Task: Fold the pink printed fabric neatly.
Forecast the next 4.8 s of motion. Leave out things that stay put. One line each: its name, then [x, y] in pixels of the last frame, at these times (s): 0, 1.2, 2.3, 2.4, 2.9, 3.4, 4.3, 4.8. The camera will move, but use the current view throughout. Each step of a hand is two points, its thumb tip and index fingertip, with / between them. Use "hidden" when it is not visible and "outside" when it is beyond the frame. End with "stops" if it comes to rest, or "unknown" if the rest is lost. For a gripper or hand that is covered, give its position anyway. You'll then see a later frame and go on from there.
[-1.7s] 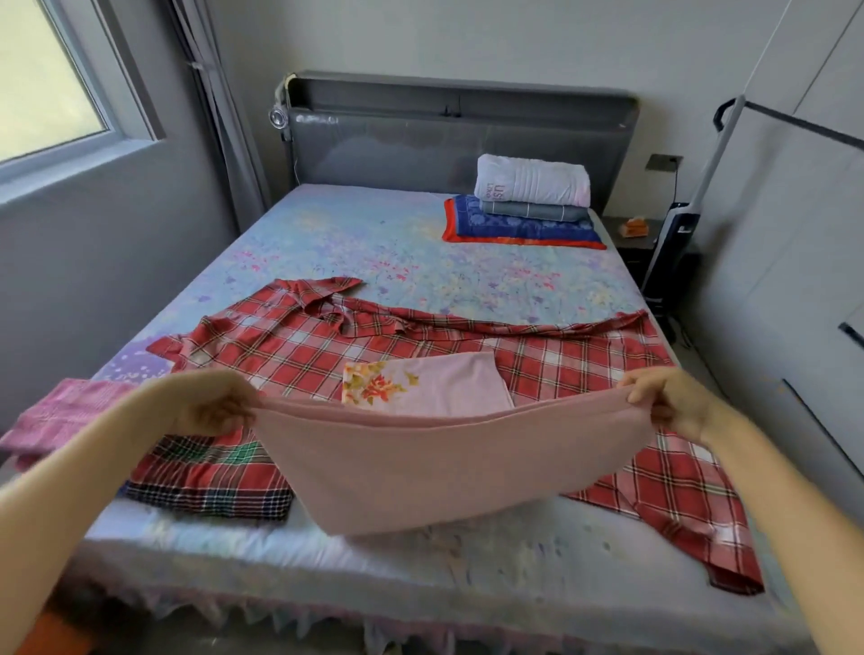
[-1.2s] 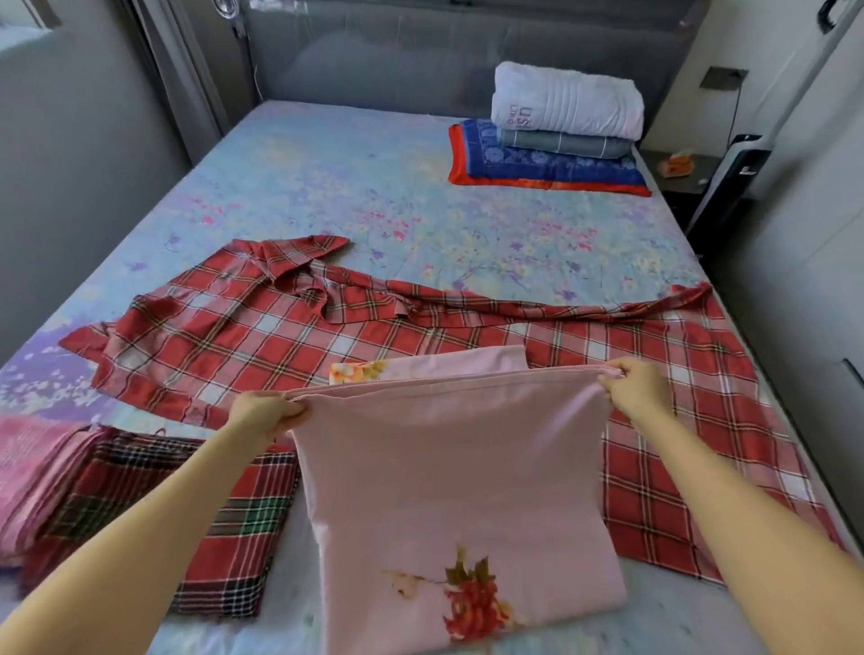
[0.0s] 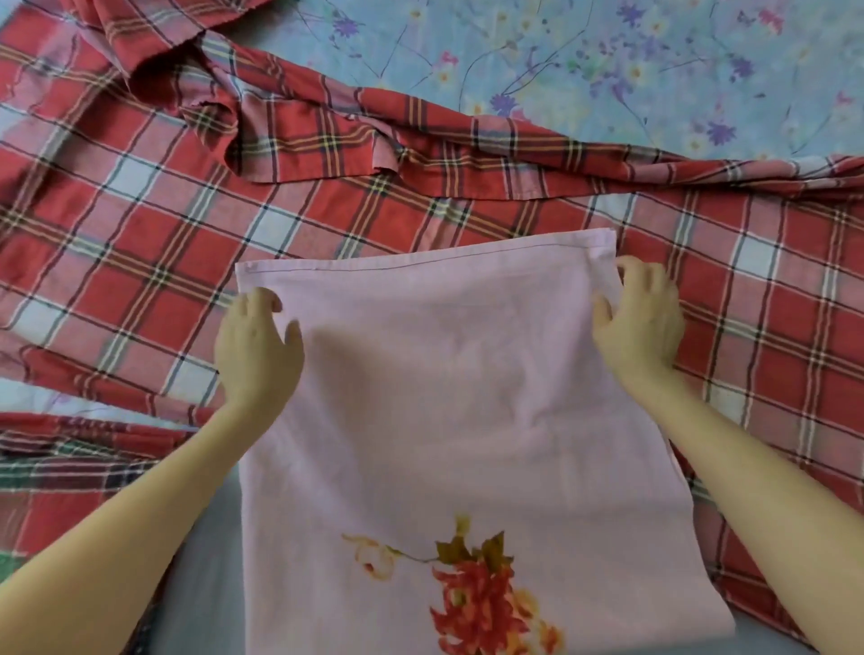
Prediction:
pink floral printed fabric: [466, 446] outside [466, 475] [469, 480] [429, 497] [388, 489] [393, 487] [395, 482]
left hand: [288, 319]/[270, 306] outside [418, 533]/[408, 490] [415, 540]/[405, 496] [518, 601]/[538, 563] [428, 387]/[418, 391] [546, 453]/[530, 423] [499, 433]/[521, 398]
right hand: [602, 294]/[620, 266] outside [643, 503]/[643, 474] [649, 515]/[651, 456] [595, 561]/[589, 438] [405, 564]/[435, 478] [496, 535]/[526, 513] [513, 529]/[520, 526]

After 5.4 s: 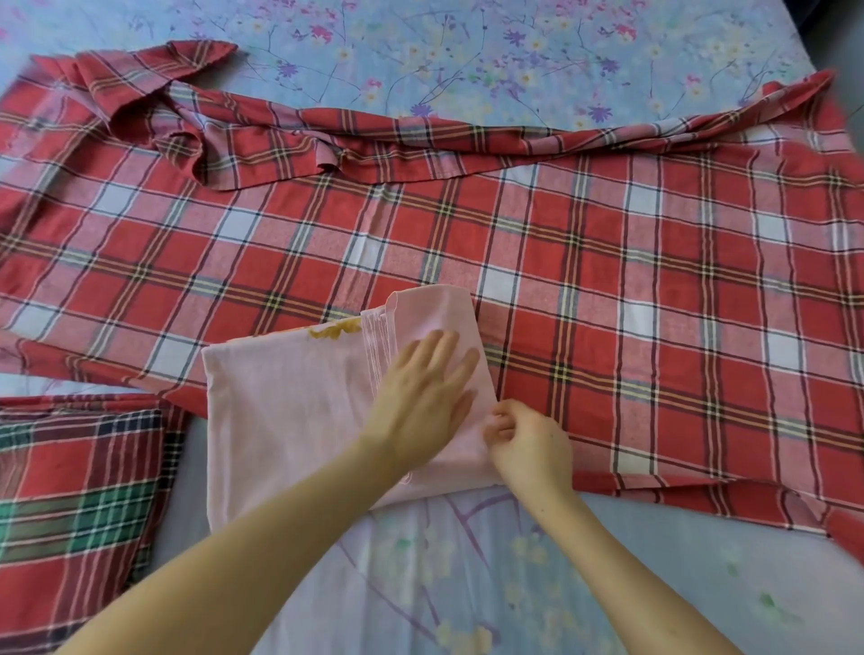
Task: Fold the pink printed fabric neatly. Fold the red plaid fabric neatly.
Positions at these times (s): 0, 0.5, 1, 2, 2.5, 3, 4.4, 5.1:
pink floral printed fabric: [348, 412] [313, 405] [211, 432] [128, 512] [172, 508] [182, 516] outside hidden
left hand: [463, 388]/[457, 355] [323, 415]/[333, 396] [219, 480]/[217, 493] [205, 555]/[210, 555] [250, 570]/[275, 570] [206, 557]/[232, 555] outside [116, 349]/[149, 324]
right hand: [492, 422]/[491, 403] [397, 446]/[425, 403] [257, 528]/[258, 511] [267, 520]/[252, 557] [266, 526]/[283, 540] [264, 416]/[298, 402] outside [407, 487]/[392, 489]

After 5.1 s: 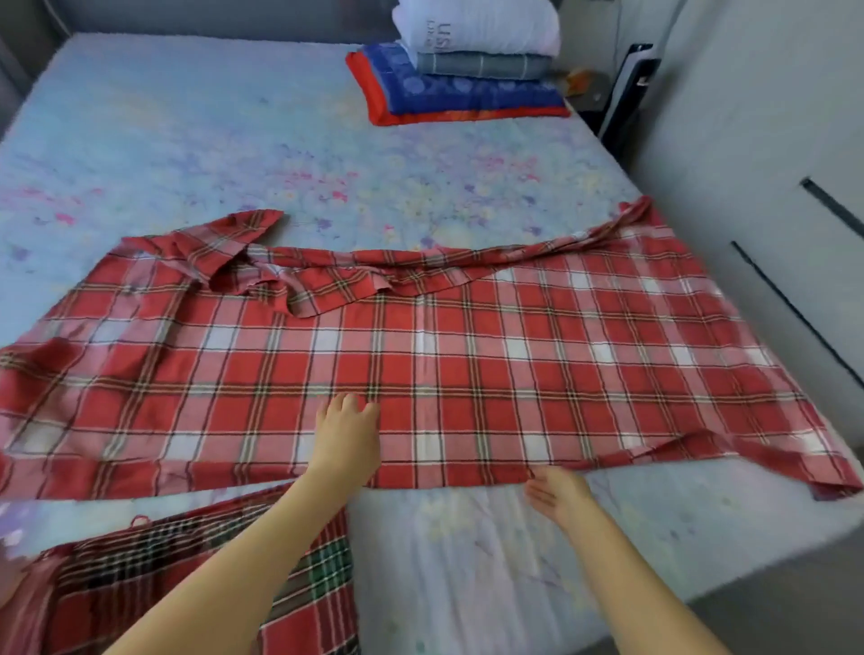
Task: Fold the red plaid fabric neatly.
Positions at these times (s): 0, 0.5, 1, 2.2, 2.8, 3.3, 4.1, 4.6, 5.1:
red and white plaid fabric: [412, 367] [412, 367] [613, 337] [428, 343] [400, 355] [46, 301] [173, 341] [74, 302] outside
left hand: [366, 427]/[368, 410] [624, 434]/[615, 421] [712, 390]/[691, 382] [489, 364]/[492, 361] [247, 359]/[254, 340] outside outside outside outside
right hand: [534, 477]/[531, 478] [764, 463]/[755, 470] [737, 377]/[737, 377] [647, 331]/[655, 321] [397, 199]/[406, 210] outside [21, 352]/[13, 351] outside outside

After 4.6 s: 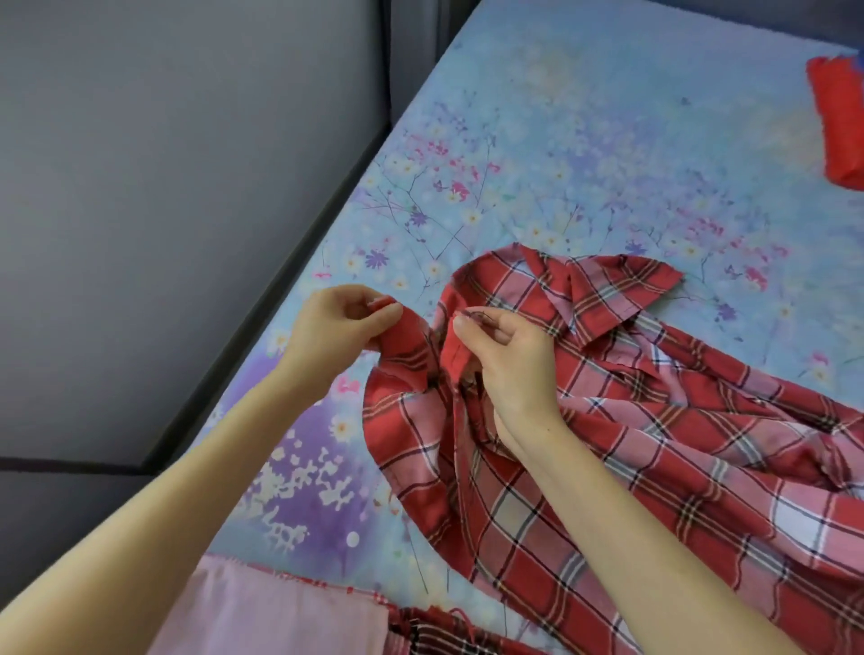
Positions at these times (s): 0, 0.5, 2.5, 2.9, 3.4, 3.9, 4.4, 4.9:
red and white plaid fabric: [607, 452] [779, 545] hidden hidden hidden hidden hidden hidden

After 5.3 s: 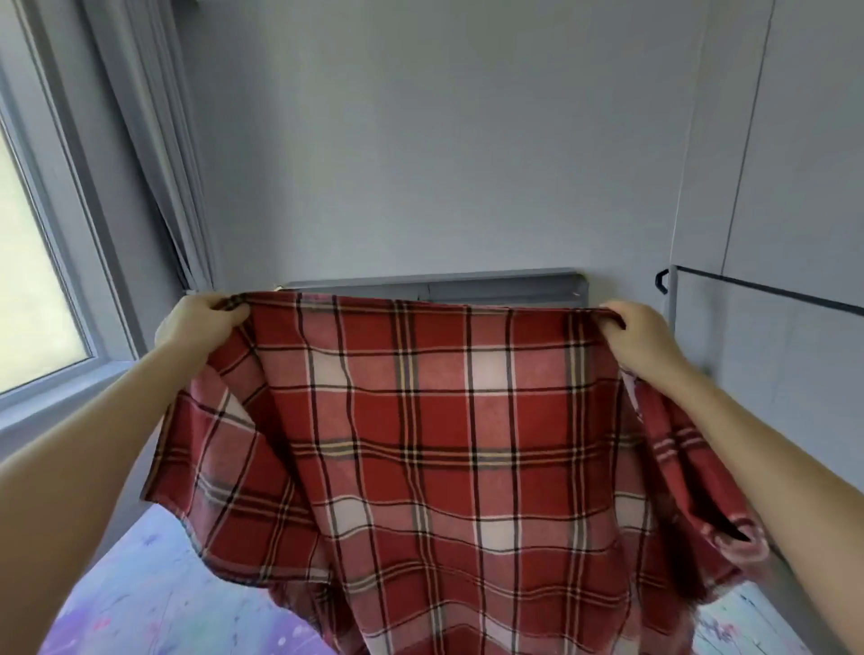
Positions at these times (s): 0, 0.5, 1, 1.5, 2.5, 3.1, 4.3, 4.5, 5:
red and white plaid fabric: [452, 473] [446, 586] [416, 333] [442, 393] outside outside outside outside [484, 635]
left hand: [252, 306]/[246, 310] [305, 488]/[288, 475] [255, 239]/[251, 240] [271, 413]/[274, 417] outside outside outside outside [301, 564]/[297, 573]
right hand: [598, 314]/[585, 324] [574, 503]/[574, 491] [540, 209]/[533, 203] [602, 384]/[589, 379] outside outside outside outside outside

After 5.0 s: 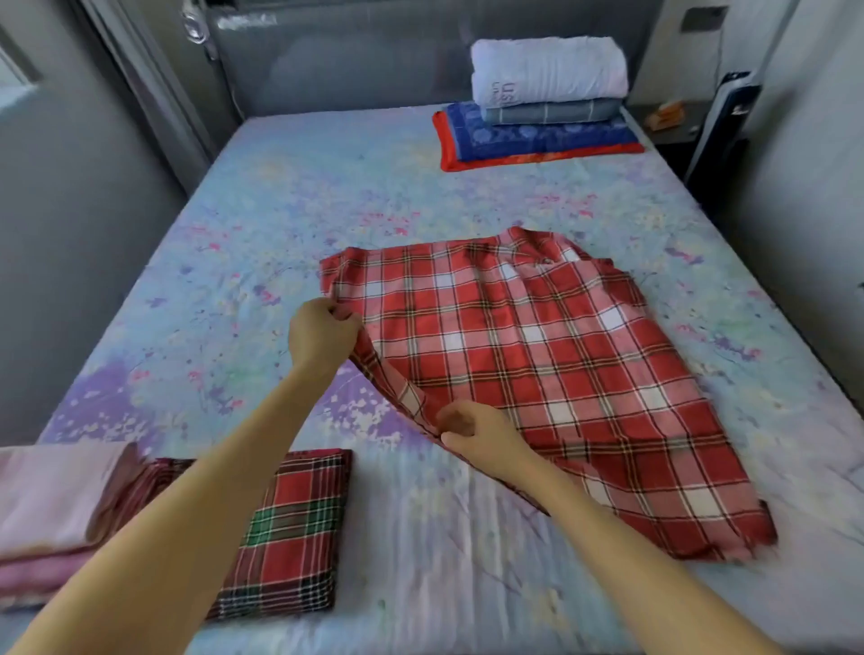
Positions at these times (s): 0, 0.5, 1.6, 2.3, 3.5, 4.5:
red and white plaid fabric: [547, 371] [587, 364] [585, 377] [584, 381] [564, 368] [635, 396]
left hand: [353, 317]/[351, 327] [821, 392]/[794, 407] [745, 393]/[749, 394] [726, 408]/[712, 420] unknown
right hand: [445, 436]/[433, 422] [756, 506]/[741, 505] [796, 486]/[793, 482] [764, 486]/[757, 476] [628, 454]/[623, 435] outside

